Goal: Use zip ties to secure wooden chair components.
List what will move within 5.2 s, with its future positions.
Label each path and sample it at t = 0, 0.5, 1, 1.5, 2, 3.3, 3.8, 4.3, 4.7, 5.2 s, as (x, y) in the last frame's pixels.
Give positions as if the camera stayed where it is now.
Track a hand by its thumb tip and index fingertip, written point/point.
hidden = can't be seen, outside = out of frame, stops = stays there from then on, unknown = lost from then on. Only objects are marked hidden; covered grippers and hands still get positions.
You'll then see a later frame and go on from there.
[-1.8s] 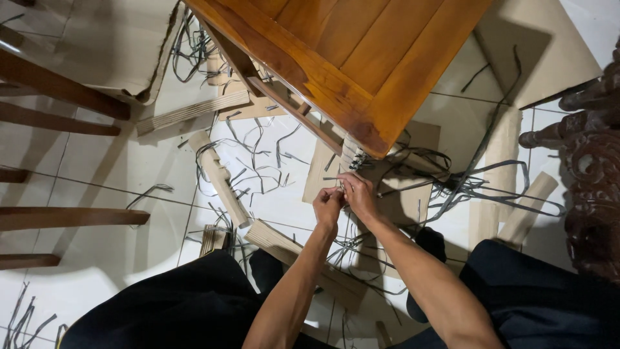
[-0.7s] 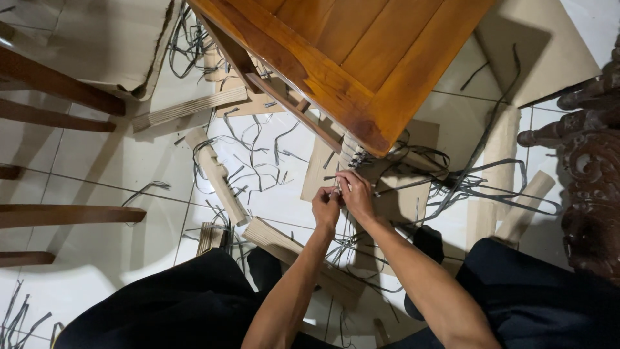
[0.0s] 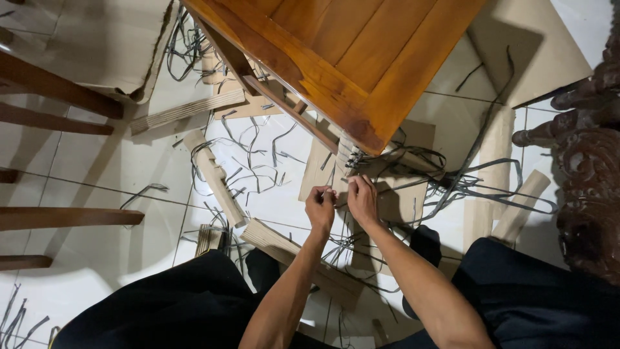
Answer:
left hand: (330, 190)/(332, 189) (329, 186)/(333, 188) (339, 178)/(347, 177) (339, 178)/(339, 175) (342, 175)/(340, 175) (339, 180)/(338, 178) (338, 181)/(335, 182) (341, 177)/(339, 183) (334, 170)/(338, 172) (340, 174)/(340, 180)
right hand: (352, 180)/(348, 183) (338, 182)/(338, 185) (342, 183)/(341, 186) (346, 184)/(345, 185) (345, 182)/(342, 185) (343, 177)/(344, 179) (345, 178)/(342, 177) (349, 182)/(345, 178) (343, 175)/(342, 173) (342, 175)/(345, 175)

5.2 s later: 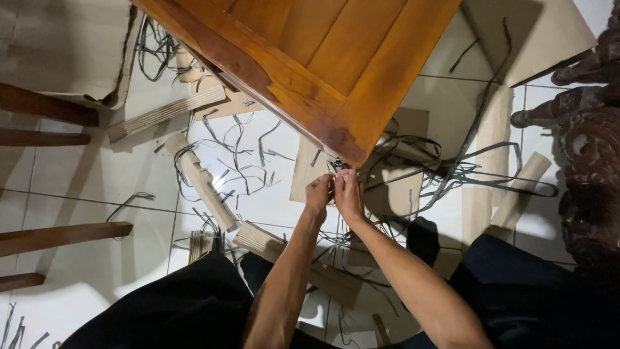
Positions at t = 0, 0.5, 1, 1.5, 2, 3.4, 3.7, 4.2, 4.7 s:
left hand: (334, 176)/(334, 181) (331, 176)/(332, 179) (327, 183)/(329, 174) (322, 176)/(322, 181) (315, 185)/(318, 179) (330, 172)/(331, 171) stops
right hand: (336, 177)/(339, 176) (331, 176)/(328, 174) (333, 176)/(329, 177) (339, 180)/(337, 180) (350, 175)/(352, 182) (333, 177)/(334, 174) (339, 179)/(337, 176) (337, 174)/(339, 175) (340, 167)/(340, 176)

